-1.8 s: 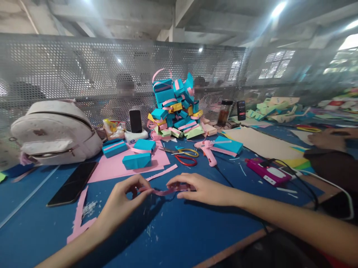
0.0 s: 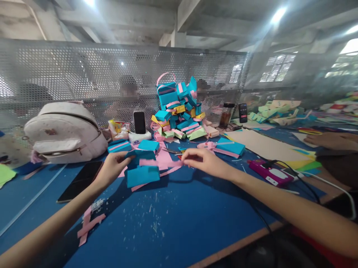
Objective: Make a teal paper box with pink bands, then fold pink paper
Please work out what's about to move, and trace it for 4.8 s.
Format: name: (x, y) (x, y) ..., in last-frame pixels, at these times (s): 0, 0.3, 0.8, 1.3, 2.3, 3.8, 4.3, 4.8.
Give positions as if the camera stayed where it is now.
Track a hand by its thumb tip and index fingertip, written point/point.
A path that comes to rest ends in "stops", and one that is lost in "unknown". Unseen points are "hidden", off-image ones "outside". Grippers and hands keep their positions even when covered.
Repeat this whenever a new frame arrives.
pink paper strip: (161, 163) (163, 147) (138, 170) (138, 164) (185, 198) (164, 245) (162, 241) (170, 230)
teal paper box with open flap: (143, 174) (159, 194) (162, 197) (162, 192) (158, 186) (153, 212) (152, 210) (163, 198)
left hand: (136, 156)/(134, 158) (154, 175)/(154, 169) (160, 173)/(158, 175) (159, 166)/(157, 177) unknown
right hand: (184, 161)/(183, 163) (177, 151)/(178, 153) (167, 178)/(166, 181) (164, 176)/(178, 180) (168, 183)/(170, 181) (157, 175)/(152, 174) (154, 187)/(151, 185) (157, 184)/(153, 180)

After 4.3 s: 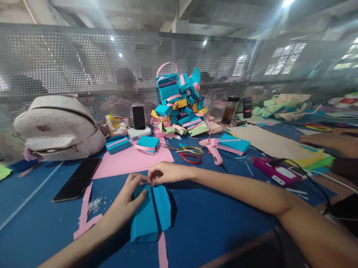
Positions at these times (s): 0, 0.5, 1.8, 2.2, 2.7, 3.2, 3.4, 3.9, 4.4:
pink paper strip: (162, 244) (170, 234) (170, 230) (170, 229) (170, 230) (169, 227) (169, 228) stops
teal paper box with open flap: (151, 213) (162, 203) (160, 207) (160, 208) (161, 206) (161, 204) (161, 205) (162, 204) (159, 206)
left hand: (148, 188)/(152, 184) (158, 228)/(166, 209) (147, 247)/(162, 206) (148, 245)/(162, 207) (147, 243)/(163, 207) (147, 240)/(162, 206) (146, 239)/(163, 205) (147, 242)/(163, 206) (149, 244)/(162, 207)
right hand: (153, 186)/(150, 185) (157, 184)/(152, 180) (154, 180)/(149, 178) (156, 184)/(149, 181) (161, 186)/(154, 186) (163, 182)/(156, 183) (166, 182)/(159, 183) (158, 183)/(154, 180) (159, 177)/(154, 178)

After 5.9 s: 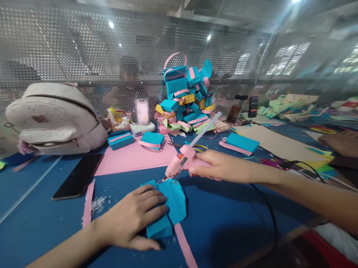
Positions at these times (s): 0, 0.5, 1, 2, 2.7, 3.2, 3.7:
pink hot glue gun: (181, 161) (168, 166) (168, 165) (169, 162) (169, 162) (168, 162) (171, 159)
right hand: (188, 169)/(195, 174) (172, 175)/(180, 178) (173, 174)/(183, 176) (175, 172)/(178, 171) unknown

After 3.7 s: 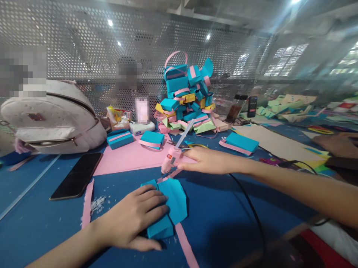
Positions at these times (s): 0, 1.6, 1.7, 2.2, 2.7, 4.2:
pink paper strip: (183, 238) (183, 238) (183, 238) (183, 238) (180, 229) (180, 229)
teal paper box with open flap: (169, 212) (170, 207) (170, 206) (170, 208) (170, 203) (169, 202)
pink hot glue gun: (172, 159) (235, 148) stops
left hand: (164, 250)/(172, 211) (165, 248)/(173, 209) (166, 248)/(173, 209) (166, 249)/(173, 209) (163, 242)/(173, 208) (166, 245)/(173, 207)
right hand: (177, 166)/(174, 168) (239, 152)/(246, 159) (241, 152)/(246, 157) (172, 173)/(161, 172) (174, 176)/(159, 168) (172, 182)/(162, 183)

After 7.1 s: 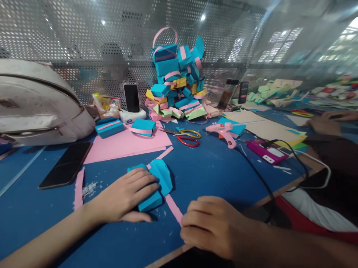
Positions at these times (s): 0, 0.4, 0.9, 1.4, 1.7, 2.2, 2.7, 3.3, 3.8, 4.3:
pink paper strip: (173, 208) (174, 208) (175, 205) (176, 208) (175, 207) (178, 212) (178, 213) (155, 172) (174, 208) (173, 204)
teal paper box with open flap: (157, 187) (158, 185) (159, 185) (165, 192) (165, 193) (167, 197) stops
left hand: (154, 222)/(160, 187) (154, 221)/(158, 187) (156, 223)/(159, 186) (163, 240)/(166, 196) (166, 240)/(167, 197) (168, 253)/(170, 201) (168, 256)/(171, 203) (169, 258)/(173, 204) (168, 256)/(171, 204) (167, 244)/(171, 202)
right hand: (188, 233)/(187, 236) (193, 223)/(189, 224) (198, 254)/(184, 229) (198, 250)/(178, 222) (190, 239)/(176, 218) (184, 216)/(186, 216) (183, 210)/(189, 216) (180, 207)/(188, 210) (175, 202)/(182, 201) (178, 217)/(177, 211)

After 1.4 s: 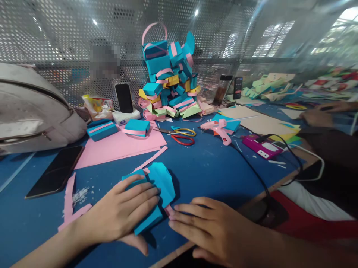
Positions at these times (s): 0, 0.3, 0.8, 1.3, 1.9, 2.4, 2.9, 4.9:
pink paper strip: (169, 211) (168, 210) (171, 216) (171, 217) (147, 175) (167, 211) stops
teal paper box with open flap: (157, 196) (157, 196) (159, 201) stops
left hand: (155, 247)/(158, 199) (157, 248)/(159, 200) (159, 262)/(163, 205) (159, 265)/(164, 207) (160, 267)/(165, 207) (159, 264)/(164, 208) (158, 251)/(164, 206) (161, 250)/(165, 205)
right hand: (191, 255)/(171, 226) (183, 243)/(170, 222) (176, 219)/(179, 220) (176, 214)/(182, 219) (173, 210)/(181, 213) (169, 205)/(176, 204) (172, 220)/(170, 215) (215, 125)/(218, 137)

